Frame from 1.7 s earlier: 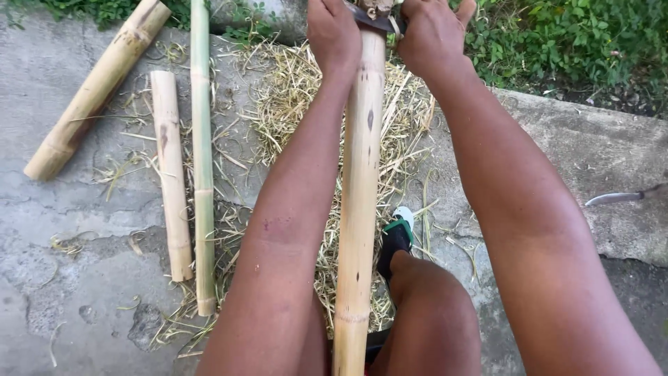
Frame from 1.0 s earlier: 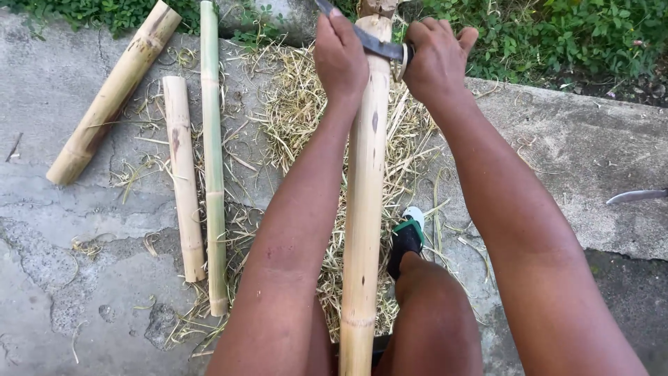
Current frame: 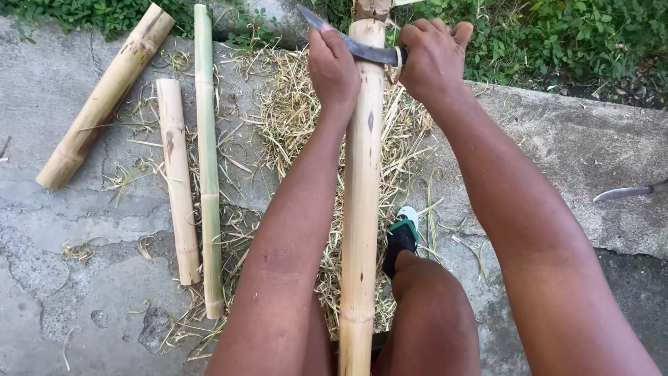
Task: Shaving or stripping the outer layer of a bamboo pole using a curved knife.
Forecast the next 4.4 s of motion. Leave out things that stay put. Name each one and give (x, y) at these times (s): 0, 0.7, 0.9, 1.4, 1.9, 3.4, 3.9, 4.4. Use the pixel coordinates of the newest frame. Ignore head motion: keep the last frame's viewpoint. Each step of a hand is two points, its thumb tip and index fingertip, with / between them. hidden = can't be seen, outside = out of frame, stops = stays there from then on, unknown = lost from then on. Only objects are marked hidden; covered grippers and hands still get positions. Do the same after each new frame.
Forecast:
curved knife: (380, 55) (380, 61) (381, 48) (387, 45) (387, 66) (388, 56) (389, 16) (386, 51)
left hand: (327, 27)/(337, 39) (331, 32)/(342, 43) (331, 15)/(342, 30) (398, 95)/(350, 64) (391, 154)/(367, 132) (335, 30)/(351, 49) outside/(347, 14) (337, 14)/(351, 43)
right hand: (413, 50)/(406, 52) (416, 63)/(404, 59) (411, 42)/(407, 41) (415, 61)/(407, 51) (416, 84)/(417, 70) (433, 53)/(421, 47) (421, 33)/(412, 23) (412, 51)/(406, 48)

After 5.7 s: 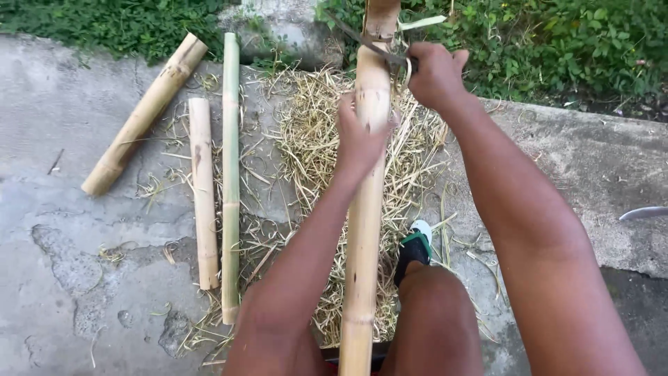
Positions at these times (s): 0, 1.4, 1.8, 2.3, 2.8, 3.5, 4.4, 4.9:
long shaved bamboo pole: (364, 214) (371, 201) stops
curved knife: (390, 56) (384, 39) (385, 61) (385, 65) (386, 52) (381, 50) (384, 80) (385, 68)
left hand: (389, 106)/(349, 85) (333, 16)/(347, 32) (336, 48)/(349, 63) (336, 51)/(351, 61) (337, 35)/(352, 46) (332, 38)/(345, 45) (338, 54)/(347, 66) (340, 40)/(349, 51)
right hand: (414, 76)/(407, 65) (419, 41)/(411, 37) (424, 63)/(413, 61) (420, 59)/(415, 59) (420, 55)/(413, 52) (416, 48)/(411, 41) (404, 84)/(404, 75) (410, 74)/(406, 69)

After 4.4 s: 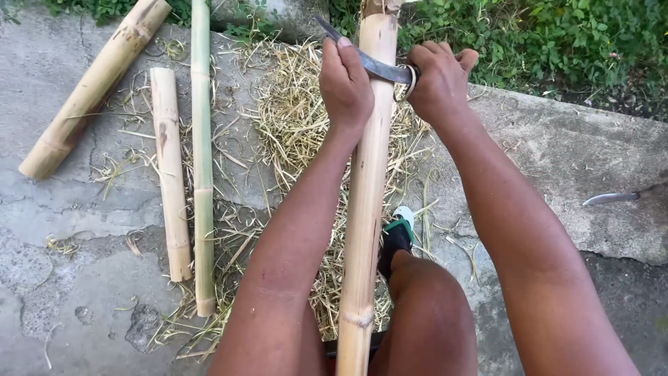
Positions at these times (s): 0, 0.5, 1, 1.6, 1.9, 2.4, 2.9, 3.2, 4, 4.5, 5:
curved knife: (390, 73) (392, 60) (393, 48) (394, 34) (395, 18) (384, 63) (390, 62) (393, 44) (390, 39) (390, 4) (391, 53)
left hand: (344, 42)/(351, 54) (349, 24)/(355, 38) outside/(358, 12) (344, 1)/(355, 18) (363, 4)/(358, 14) (392, 127)/(381, 114) (340, 25)/(348, 46) (338, 5)/(349, 28) (335, 16)/(353, 32) outside (389, 127)/(379, 111)
right hand: (409, 78)/(411, 68) (416, 66)/(412, 61) (417, 24)/(418, 11) (424, 26)/(417, 27) (427, 38)/(413, 22) (425, 80)/(416, 67) (432, 64)/(421, 59) (426, 47)/(419, 47) (435, 36)/(425, 40) (412, 39)/(409, 21) (430, 67)/(421, 57)

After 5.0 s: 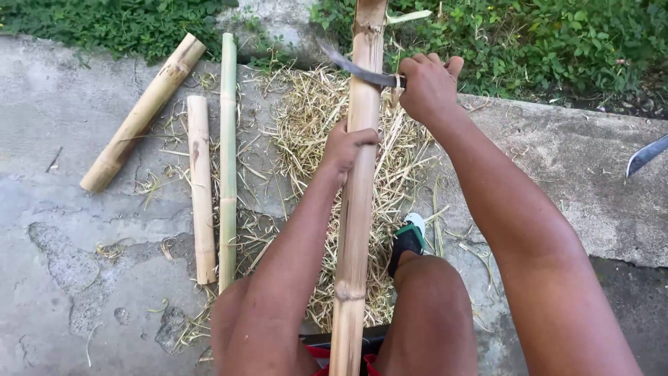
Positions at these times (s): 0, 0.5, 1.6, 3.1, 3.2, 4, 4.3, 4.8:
long shaved bamboo pole: (356, 209) (366, 196) (366, 196) (357, 206) (355, 206) (364, 191) (363, 208) (338, 252)
curved knife: (378, 78) (382, 74) (387, 35) (377, 78) (378, 76) (387, 24) (407, 55) (483, 218)
left hand: (378, 140)/(370, 128) (334, 59)/(346, 69) (339, 22)/(352, 35) (383, 131)/(373, 120) (380, 129)/(368, 118) outside/(349, 12) (375, 134)/(347, 120) (357, 235)/(357, 228)
right hand: (414, 88)/(405, 80) (407, 72)/(409, 75) (424, 42)/(419, 36) (414, 80)/(403, 77) (415, 80)/(406, 77) (412, 40)/(404, 27) (431, 76)/(429, 71) (466, 237)/(481, 231)

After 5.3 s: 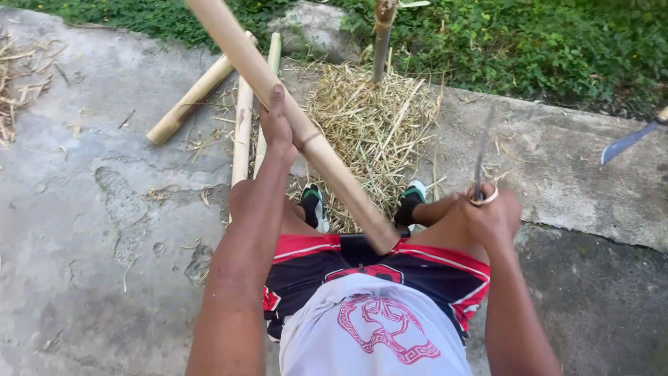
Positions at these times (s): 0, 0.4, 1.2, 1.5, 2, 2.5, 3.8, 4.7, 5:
long shaved bamboo pole: (301, 131) (240, 126) (262, 172) (289, 166) (325, 175) (333, 170) (349, 180) (353, 178) (364, 172)
curved knife: (479, 172) (482, 201) (452, 187) (432, 179) (373, 161) (397, 182) (398, 213) (415, 207) (432, 157)
left hand: (277, 87)/(273, 89) (294, 124)/(283, 106) (219, 175)/(247, 173) (234, 180)/(261, 179) (304, 225)/(324, 222) (321, 226)/(300, 191) (369, 139)/(353, 140) (376, 128)/(355, 130) (383, 131)/(365, 132)
right hand: (455, 196)/(471, 197) (459, 201)/(469, 208) (424, 194)/(427, 194) (407, 180)/(408, 182) (354, 170)/(345, 166) (372, 189)/(373, 188) (380, 213)/(388, 224) (405, 206)/(411, 215) (422, 172)/(427, 167)

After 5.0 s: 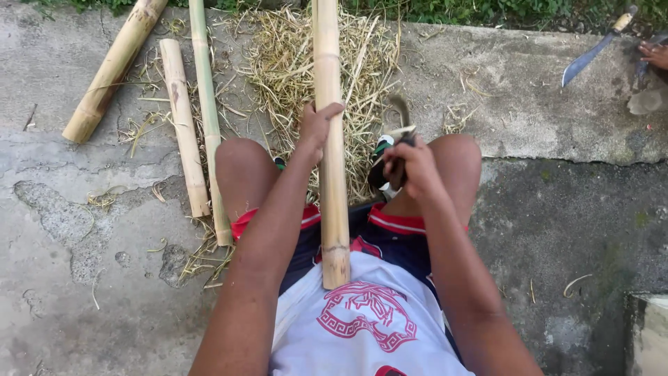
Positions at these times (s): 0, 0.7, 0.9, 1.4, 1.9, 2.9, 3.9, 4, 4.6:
long shaved bamboo pole: (331, 146) (347, 123) stops
curved knife: (403, 131) outside outside outside outside outside (354, 45) (352, 21) outside
left hand: (345, 106)/(324, 106) outside outside outside outside outside (319, 47)/(312, 50) (320, 24)/(316, 26) outside
right hand: (393, 149)/(398, 141) outside outside outside outside outside (360, 45)/(371, 65) (358, 23)/(367, 39) outside

